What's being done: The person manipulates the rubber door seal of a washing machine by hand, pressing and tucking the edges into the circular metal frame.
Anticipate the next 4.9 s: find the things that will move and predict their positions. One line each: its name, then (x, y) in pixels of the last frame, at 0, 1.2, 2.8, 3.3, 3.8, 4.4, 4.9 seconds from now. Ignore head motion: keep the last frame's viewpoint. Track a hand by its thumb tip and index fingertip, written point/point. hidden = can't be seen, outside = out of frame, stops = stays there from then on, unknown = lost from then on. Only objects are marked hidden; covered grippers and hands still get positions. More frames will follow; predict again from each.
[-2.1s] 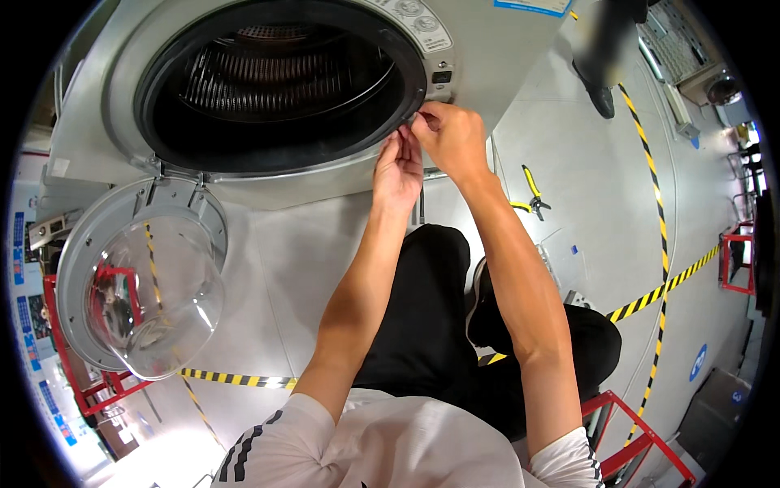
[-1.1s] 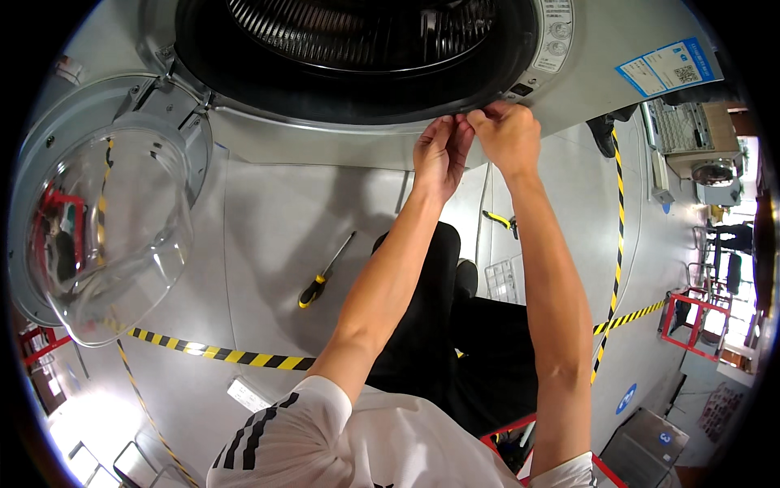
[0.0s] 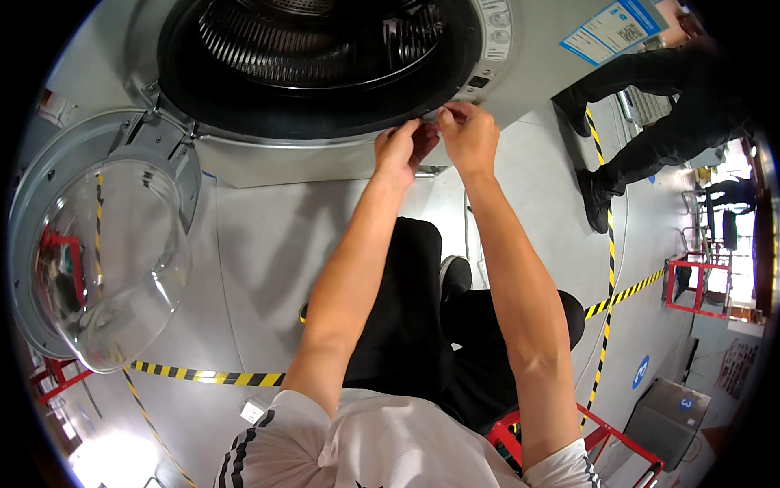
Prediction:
black rubber door seal: (319, 116) (286, 116) (306, 119) (357, 115) (356, 111) (336, 113) (337, 113)
left hand: (416, 119)/(422, 120) (364, 123)/(368, 132) (346, 136)/(345, 135) (348, 136)/(349, 135) (360, 132)/(357, 131) (358, 132)/(360, 131) (362, 132)/(363, 133)
right hand: (444, 109)/(447, 108) (439, 95)/(454, 87) (404, 127)/(407, 121) (403, 120)/(417, 114) (414, 118)/(415, 114) stops

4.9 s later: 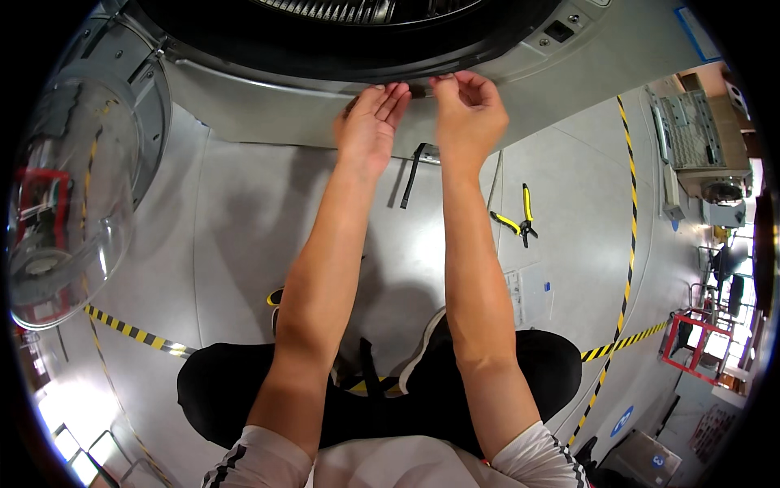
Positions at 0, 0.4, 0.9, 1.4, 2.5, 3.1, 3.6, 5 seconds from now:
black rubber door seal: (353, 54) (352, 55) (367, 57) (343, 54) (309, 50) stops
left hand: (382, 86)/(384, 88) (381, 85)/(385, 86) (385, 86)/(384, 89) (418, 82)/(417, 81) (418, 76)/(421, 74) (445, 73)/(445, 75) (440, 71)/(444, 72) (445, 74)/(440, 48)
right hand: (446, 74)/(451, 77) (449, 72)/(448, 73) (455, 76)/(460, 79) (452, 76)/(455, 74) (473, 69)/(476, 69) stops

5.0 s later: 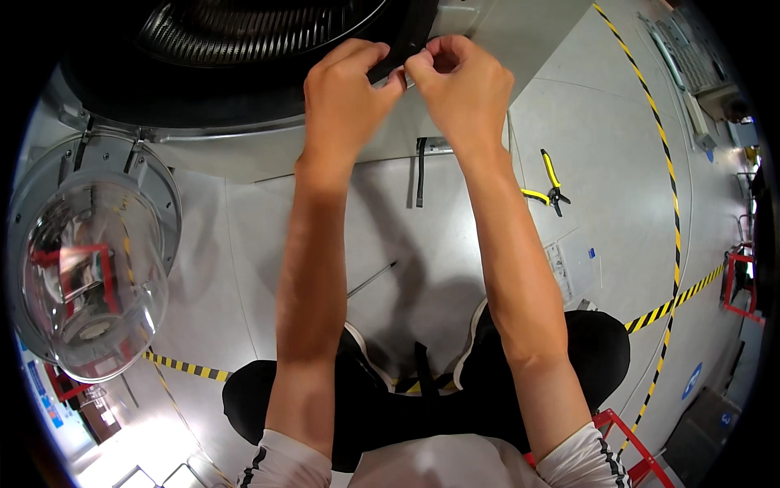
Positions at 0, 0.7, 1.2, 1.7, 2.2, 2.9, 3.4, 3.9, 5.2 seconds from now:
black rubber door seal: (256, 98) (235, 95) (242, 91) (237, 92) (231, 93) (219, 99) stops
left hand: (396, 69)/(381, 46) (386, 52)/(375, 36) (391, 47)/(380, 43) (390, 47)/(370, 40) (377, 55)/(363, 43) (371, 74)/(358, 45) (370, 71)/(359, 45) (369, 69)/(354, 47) (350, 77)/(343, 66)
right hand: (423, 59)/(429, 55) (416, 52)/(414, 48) (412, 55)/(417, 62) (426, 52)/(423, 51) (416, 68)/(409, 43) (381, 81)/(383, 75) (376, 78)/(374, 72) (370, 82)/(376, 85) (371, 88)/(378, 69)

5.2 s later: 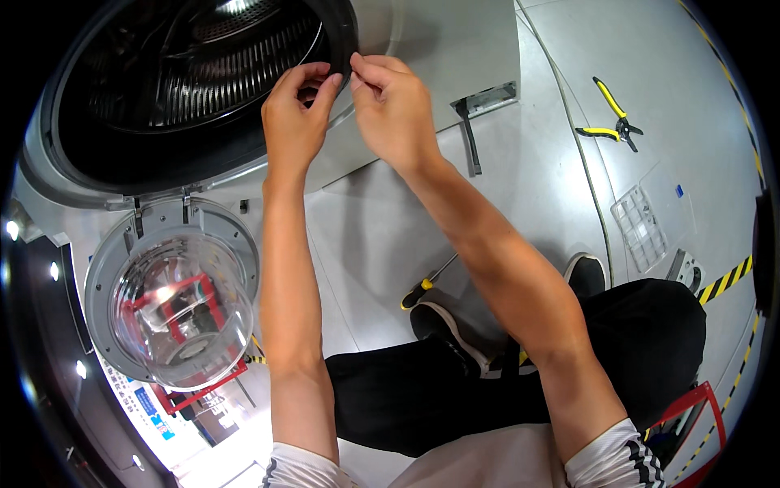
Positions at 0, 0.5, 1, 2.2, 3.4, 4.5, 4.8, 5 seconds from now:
left hand: (337, 77)/(327, 69) (342, 106)/(324, 85) (330, 105)/(322, 85) (333, 96)/(324, 91) (332, 88)/(324, 79) (327, 97)/(320, 83) (295, 134)/(292, 117) (299, 131)/(296, 115)
right hand: (357, 79)/(358, 58) (356, 93)/(361, 86) (341, 96)/(350, 90) (347, 96)/(363, 101) (354, 93)/(349, 80) (355, 85)/(356, 69) (353, 104)/(349, 87) (352, 104)/(350, 88)

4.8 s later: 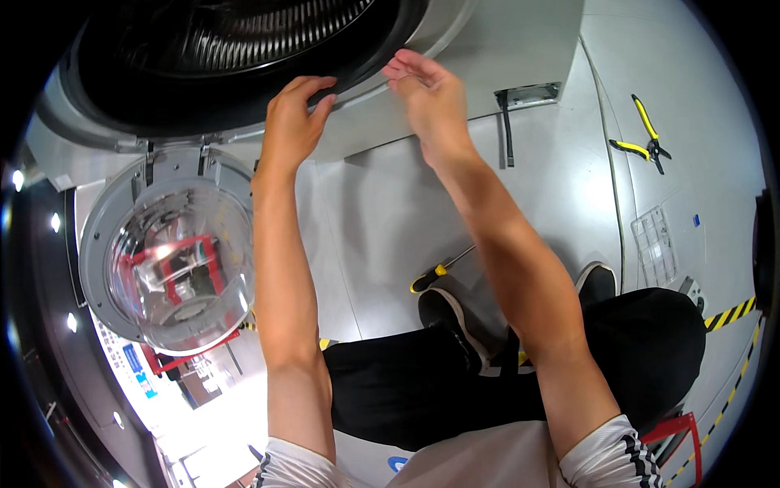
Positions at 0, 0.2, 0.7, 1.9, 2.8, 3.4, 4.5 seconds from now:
black rubber door seal: (250, 101) (247, 106) (259, 100) (334, 70) (352, 58) stops
left hand: (332, 97)/(332, 79) (338, 94)/(336, 77) (360, 83)/(354, 69) (359, 80)/(354, 73) (315, 108)/(311, 92) (318, 98)/(316, 88) (339, 101)/(340, 75)
right hand: (401, 74)/(397, 57) (400, 75)/(398, 59) (390, 80)/(390, 77) (382, 81)/(383, 84) (356, 91)/(353, 92) (365, 86)/(364, 83) (360, 87)/(358, 87)

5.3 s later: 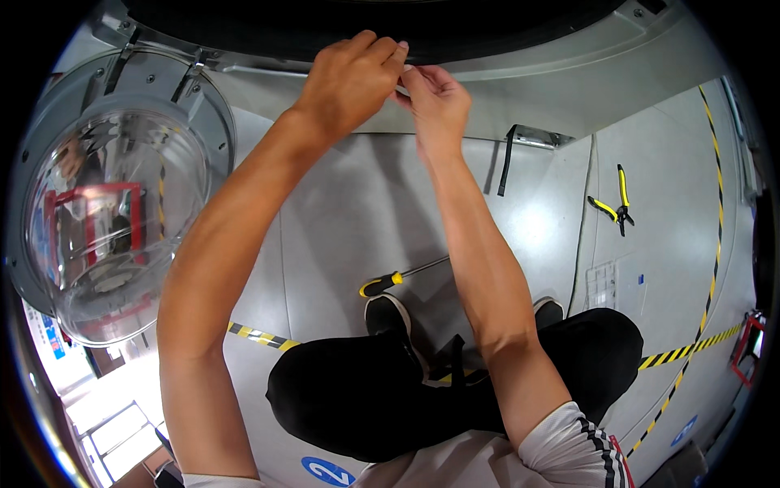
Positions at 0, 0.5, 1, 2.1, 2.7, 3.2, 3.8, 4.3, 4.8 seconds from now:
black rubber door seal: (378, 32) (376, 35) (362, 28) (398, 29) (344, 28) (328, 27) (319, 29) (299, 27) (292, 25)
left hand: (381, 72)/(401, 49) (379, 73)/(400, 47) (382, 64)/(394, 51) (412, 62)/(412, 46) (416, 54)/(406, 45) (415, 55)/(416, 47) (409, 57)/(413, 44) (413, 57)/(412, 44) (407, 59)/(403, 45)
right hand: (409, 66)/(401, 65) (408, 68)/(398, 74) (405, 66)/(397, 75) (445, 64)/(436, 64) (449, 60)/(442, 61) (433, 63)/(431, 64) (427, 62)/(424, 62) (430, 65)/(424, 61) (433, 69)/(430, 62)

